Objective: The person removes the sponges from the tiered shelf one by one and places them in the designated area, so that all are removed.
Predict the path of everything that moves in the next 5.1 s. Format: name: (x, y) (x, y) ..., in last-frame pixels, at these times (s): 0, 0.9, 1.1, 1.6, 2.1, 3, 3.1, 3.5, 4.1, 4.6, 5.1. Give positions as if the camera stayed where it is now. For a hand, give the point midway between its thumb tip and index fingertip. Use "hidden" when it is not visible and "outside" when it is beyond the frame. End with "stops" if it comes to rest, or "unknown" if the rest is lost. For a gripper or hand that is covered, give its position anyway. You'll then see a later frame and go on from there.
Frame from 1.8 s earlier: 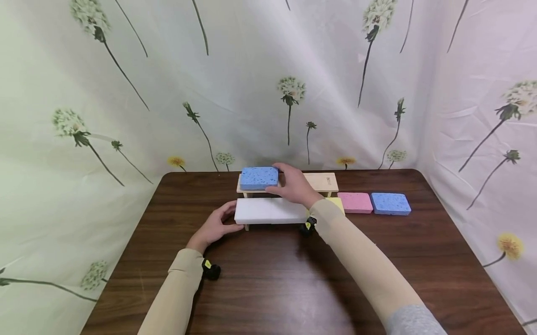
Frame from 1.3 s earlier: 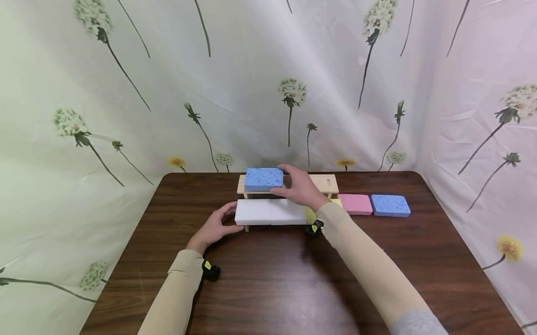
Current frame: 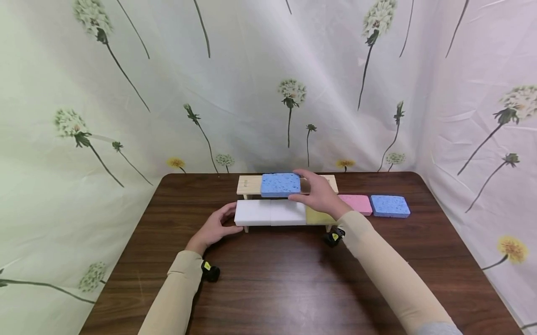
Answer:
blue sponge: (281, 184) (298, 186) (302, 186) (312, 186) (321, 188) (338, 195) (340, 196) (348, 198) (364, 204) (374, 211) (374, 218)
right hand: (280, 184) (298, 187) (301, 187) (310, 188) (320, 189) (338, 196) (339, 197) (348, 199) (363, 205) (373, 213) (373, 220)

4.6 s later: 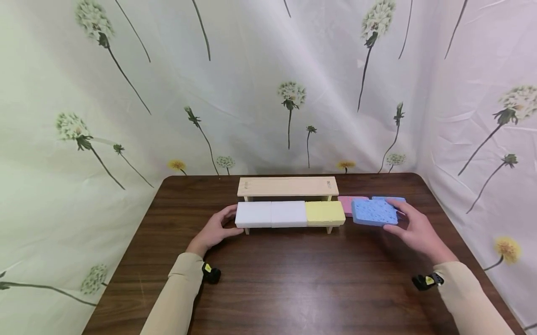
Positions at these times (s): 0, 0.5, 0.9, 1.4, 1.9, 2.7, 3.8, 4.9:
blue sponge: (374, 212) (374, 219) (367, 226) (361, 229) (358, 229) (361, 228) (357, 232) (357, 232)
right hand: (374, 213) (374, 221) (368, 225) (362, 226) (359, 227) (359, 226) (367, 225) (329, 213)

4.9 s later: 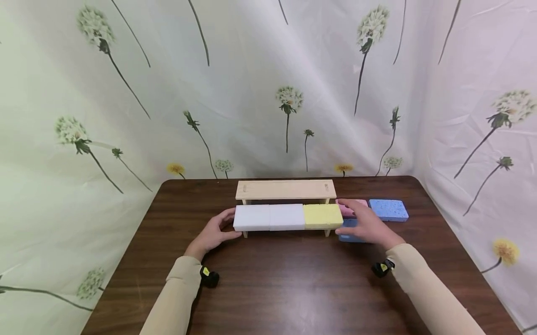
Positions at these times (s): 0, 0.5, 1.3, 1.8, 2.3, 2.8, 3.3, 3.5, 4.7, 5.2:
yellow sponge: (323, 216) (323, 216) (324, 216) (328, 216) (336, 217) (346, 219) (356, 221) (362, 222) (389, 221) (394, 224)
right hand: (327, 216) (323, 215) (322, 214) (326, 214) (334, 217) (345, 219) (356, 221) (362, 221) (389, 223) (393, 226)

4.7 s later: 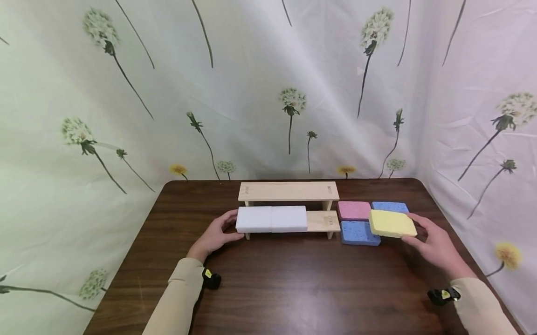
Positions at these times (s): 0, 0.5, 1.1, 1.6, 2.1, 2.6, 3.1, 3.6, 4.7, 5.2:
yellow sponge: (393, 223) (397, 226) (404, 230) (403, 235) stops
right hand: (392, 225) (397, 228) (404, 231) (404, 236) (402, 236) (401, 236) (402, 235) (397, 222) (329, 216) (305, 219)

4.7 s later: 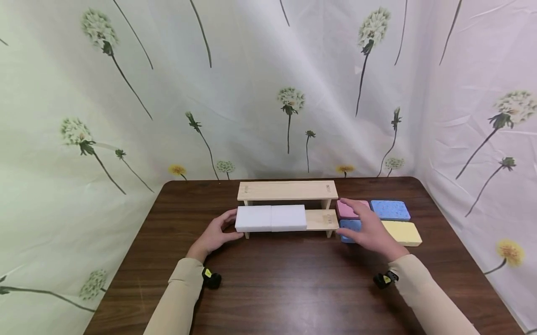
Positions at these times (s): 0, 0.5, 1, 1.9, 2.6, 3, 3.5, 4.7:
white sponge: (289, 218) (289, 218) (289, 218) (288, 218) (290, 218) (292, 217) (299, 219) (317, 226)
right hand: (327, 215) (304, 218) (296, 216) (291, 217) (289, 216) (292, 215) (298, 217) (317, 226)

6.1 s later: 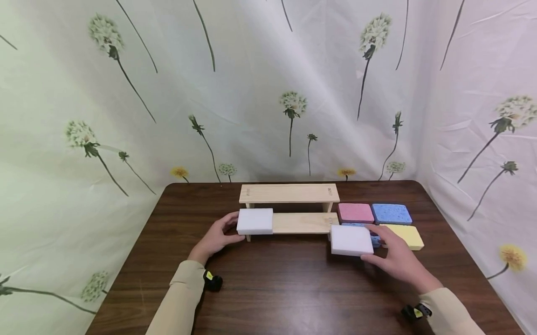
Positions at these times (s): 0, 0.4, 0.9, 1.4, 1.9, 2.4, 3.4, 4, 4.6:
white sponge: (352, 240) (357, 243) (363, 247) (364, 254) (366, 257) (367, 260) (368, 260) (360, 260) (360, 260)
right hand: (351, 240) (358, 243) (362, 248) (365, 254) (365, 256) (366, 259) (367, 260) (359, 249) (327, 240)

